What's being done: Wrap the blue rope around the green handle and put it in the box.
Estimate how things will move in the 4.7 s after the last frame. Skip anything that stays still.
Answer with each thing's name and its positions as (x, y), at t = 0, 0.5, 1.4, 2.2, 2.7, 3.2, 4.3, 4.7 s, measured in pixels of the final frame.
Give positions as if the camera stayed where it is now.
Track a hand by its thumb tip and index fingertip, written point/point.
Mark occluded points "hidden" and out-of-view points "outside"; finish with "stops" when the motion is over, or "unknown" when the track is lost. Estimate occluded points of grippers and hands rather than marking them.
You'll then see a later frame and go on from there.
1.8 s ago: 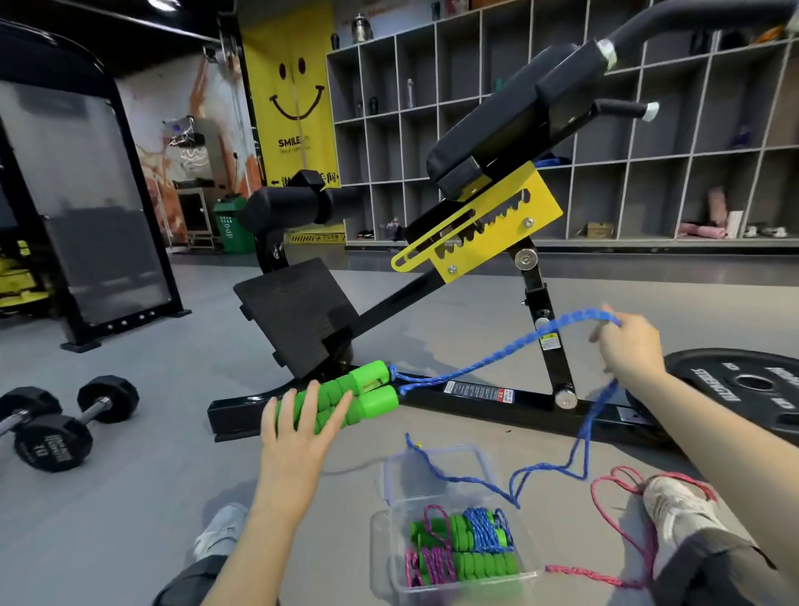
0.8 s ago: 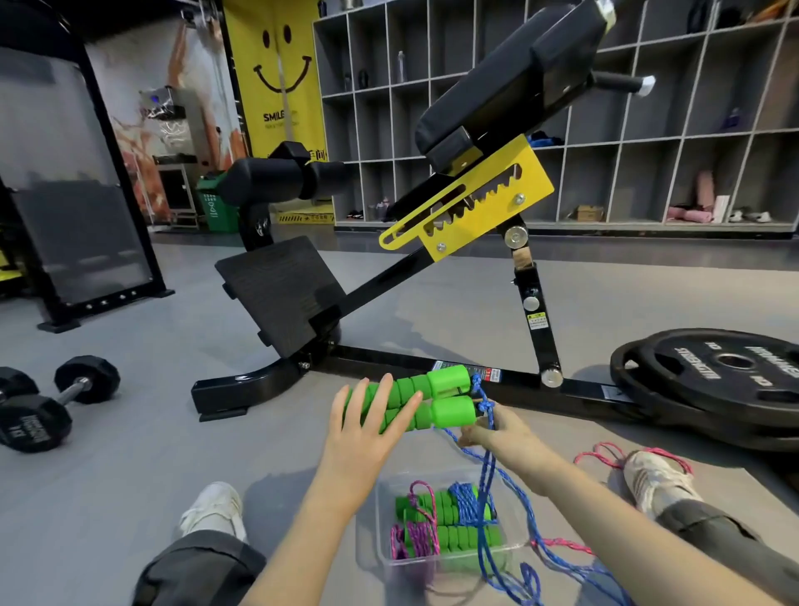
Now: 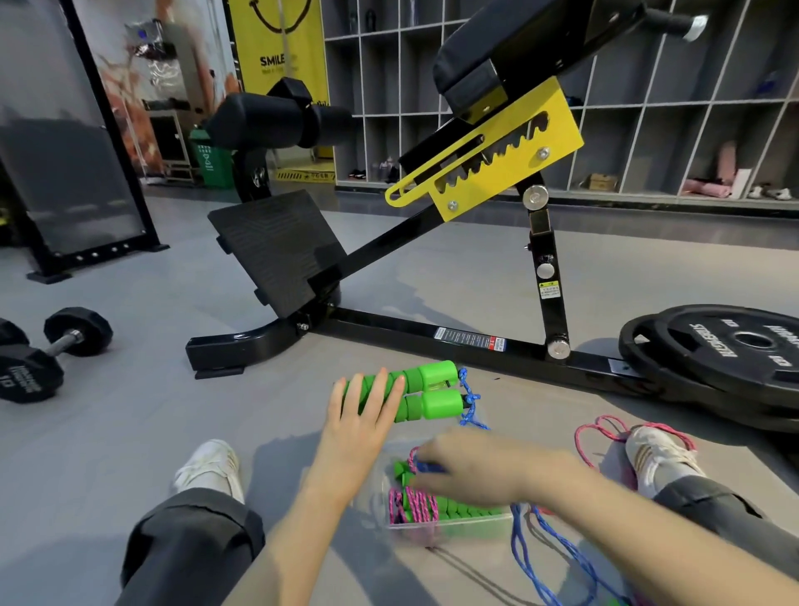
blue jump rope with green handles: (422, 391) (448, 408) (441, 380) (450, 405) (476, 405) (433, 381) (492, 422) (526, 446)
left hand: (360, 407)/(388, 371) (373, 403)/(409, 373) (373, 388)/(391, 354) (376, 401)/(402, 371) (402, 398)/(426, 367) (369, 392)/(385, 358) (425, 408)/(454, 387) (458, 419)/(489, 404)
right hand: (410, 471)/(451, 480) (472, 328)/(489, 360) (475, 417)/(457, 431) (498, 334)/(507, 364) (497, 363)/(500, 381) (478, 420)/(464, 441) (518, 401)/(541, 410) (533, 364)/(557, 408)

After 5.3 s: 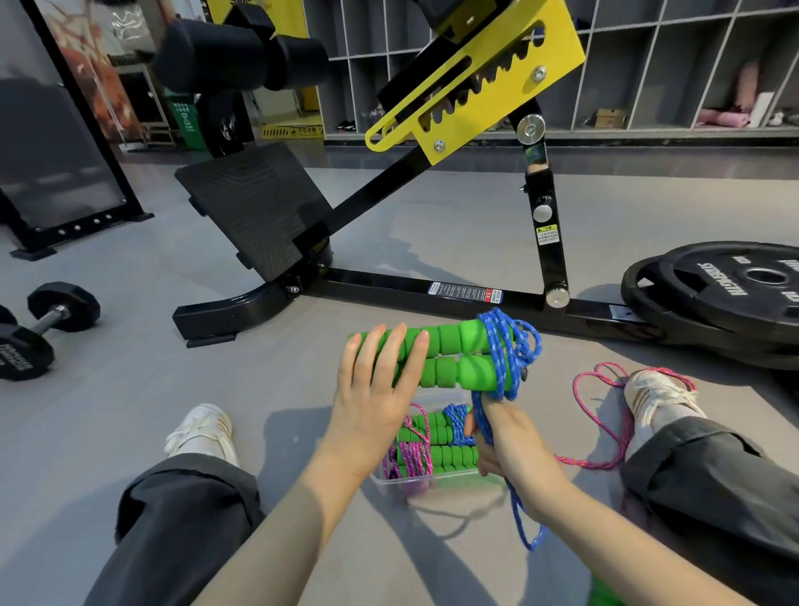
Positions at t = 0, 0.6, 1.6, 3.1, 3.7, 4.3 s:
blue jump rope with green handles: (457, 355) (433, 366) (528, 351) (437, 338) (496, 368) (489, 324)
left hand: (386, 358)/(412, 330) (359, 361)/(389, 335) (444, 322)/(479, 296) (364, 338)/(395, 305) (411, 347)/(450, 324) (400, 337)/(434, 289)
right hand: (477, 399)/(467, 433) (510, 379)/(531, 403) (543, 254)/(561, 301) (502, 372)/(528, 404) (554, 283)/(558, 319) (497, 373)/(513, 387)

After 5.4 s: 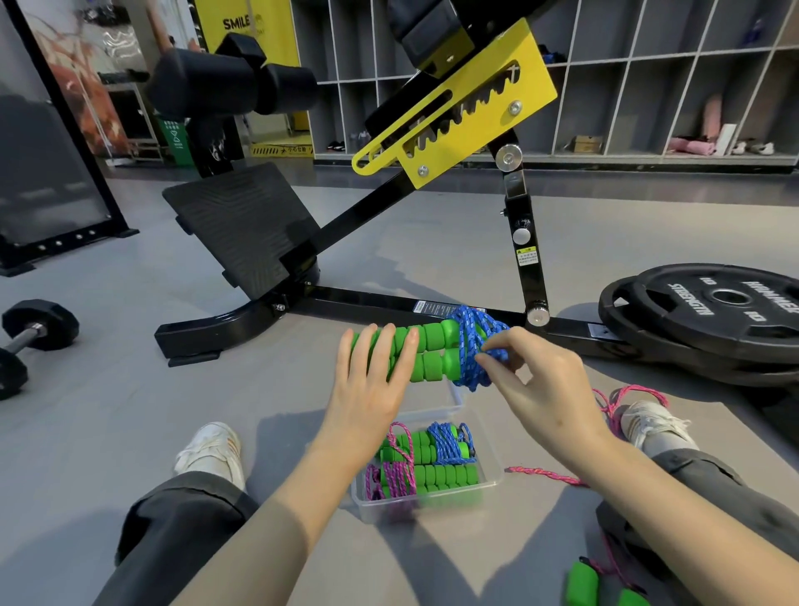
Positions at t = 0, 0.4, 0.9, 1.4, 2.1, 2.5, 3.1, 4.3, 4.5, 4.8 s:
blue jump rope with green handles: (441, 351) (452, 339) (456, 343) (465, 352) (453, 344) (453, 347) (460, 348) (445, 332) (447, 333) (435, 358)
left hand: (363, 361)/(398, 323) (364, 360)/(403, 315) (368, 359)/(409, 320) (380, 359)/(422, 325) (364, 359)/(405, 319) (372, 356)/(407, 321) (376, 357)/(417, 321) (363, 352)/(399, 313) (363, 352)/(400, 314) (353, 383)/(390, 337)
right hand: (480, 356)/(486, 357) (505, 321)/(499, 315) (494, 318)/(504, 315) (509, 332)/(521, 329) (494, 324)/(493, 319) (496, 331)/(489, 321) (512, 335)/(521, 337) (503, 320)/(503, 314) (502, 318)/(512, 322) (486, 350)/(492, 348)

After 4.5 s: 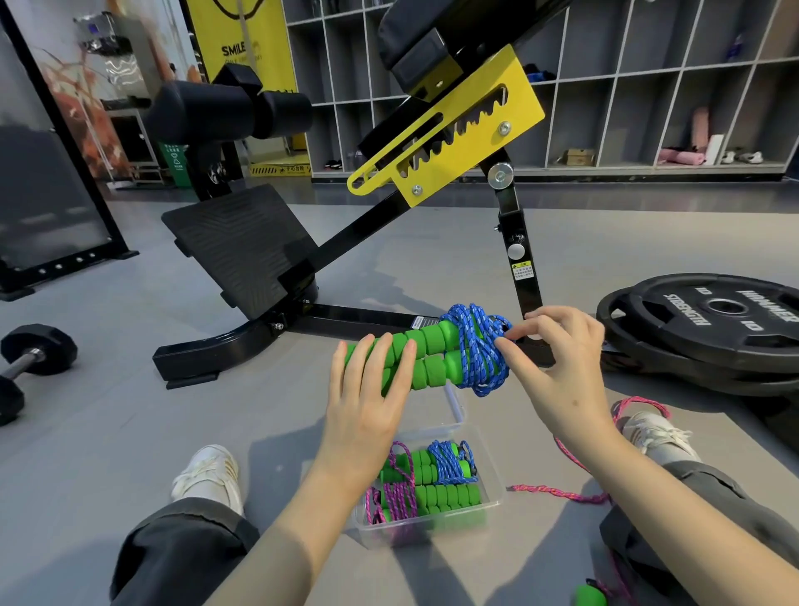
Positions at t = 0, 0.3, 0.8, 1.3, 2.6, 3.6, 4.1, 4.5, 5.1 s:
blue jump rope with green handles: (442, 354) (432, 378) (431, 464) (436, 480) (435, 491) (427, 498) stops
left hand: (359, 375)/(395, 335) (349, 406)/(386, 358) (366, 504)/(400, 445) (401, 553)/(416, 492) (414, 533)/(412, 497) (413, 528)/(406, 487) (413, 525)/(407, 510) (410, 530)/(404, 490) (403, 529)/(395, 501)
right hand: (497, 338)/(506, 341) (482, 369)/(488, 367) (464, 477)/(474, 453) (476, 494)/(478, 472) (459, 472)/(483, 497) (433, 502)/(444, 465) (441, 499)/(452, 478) (443, 522)/(448, 474) (448, 519)/(456, 478)

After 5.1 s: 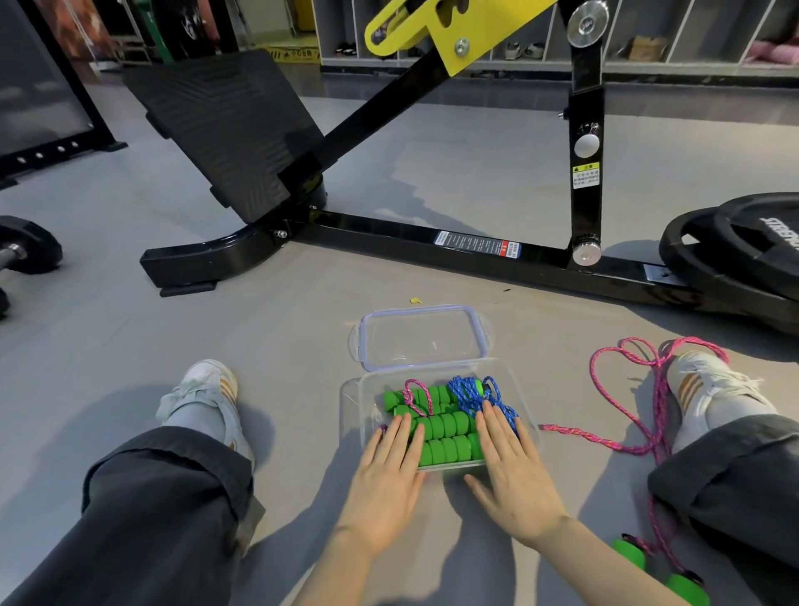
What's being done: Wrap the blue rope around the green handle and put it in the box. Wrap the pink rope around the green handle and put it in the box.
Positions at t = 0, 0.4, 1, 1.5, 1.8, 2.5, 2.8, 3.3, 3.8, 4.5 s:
blue jump rope with green handles: (452, 436) (423, 378) stops
pink jump rope with green handles: (655, 562) (655, 562) (655, 562) (655, 562) (655, 562) (655, 562) (655, 562) (655, 562) outside outside
clear plastic box: (444, 420) (444, 420) (451, 445) (470, 439) (445, 471) (427, 427) (426, 409) stops
left hand: (420, 467)/(411, 435) (390, 499)/(383, 426) (325, 473)/(364, 416) (372, 479)/(401, 440) (377, 532)/(363, 487) (372, 551)/(407, 452) (406, 524)/(412, 428) (544, 580)/(528, 517) outside (502, 594)/(486, 523)
right hand: (471, 461)/(482, 416) (468, 485)/(451, 444) (520, 485)/(515, 478) (533, 464)/(520, 443) (512, 432)/(473, 402) (556, 524)/(512, 468) (544, 484)/(504, 436) (644, 592)/(550, 483) outside/(616, 562) outside/(546, 522)

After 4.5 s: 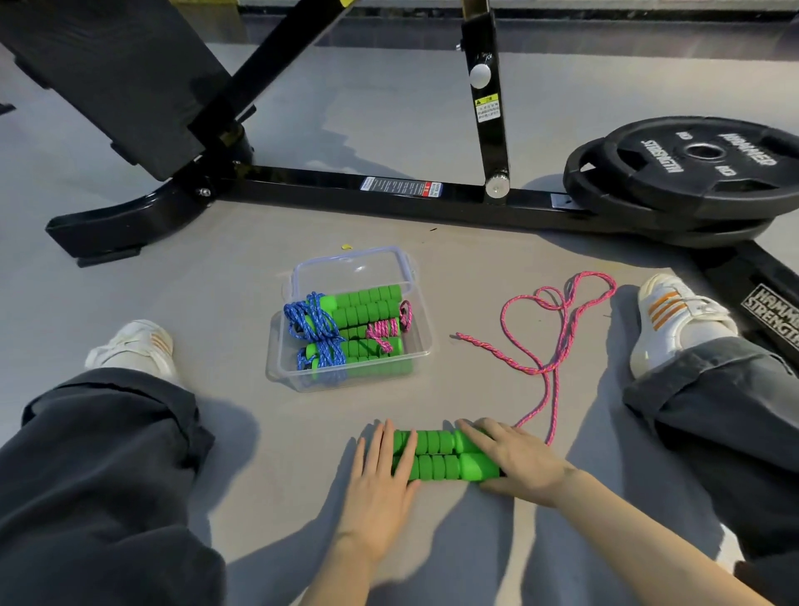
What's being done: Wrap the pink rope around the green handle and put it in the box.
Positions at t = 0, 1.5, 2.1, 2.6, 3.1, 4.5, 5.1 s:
pink jump rope with green handles: (443, 455) (410, 386) (400, 357) (377, 341) (346, 307) (170, 12) (165, 25)
left hand: (418, 471)/(406, 421) (348, 425)/(399, 352) (319, 389)/(393, 320) (299, 350)/(376, 303) (244, 315)/(329, 278) (12, 85)/outside (24, 121)/(138, 3)
right hand: (474, 475)/(454, 412) (446, 417)/(426, 352) (434, 389)/(417, 318) (415, 376)/(398, 298) (490, 278)/(480, 278) outside outside

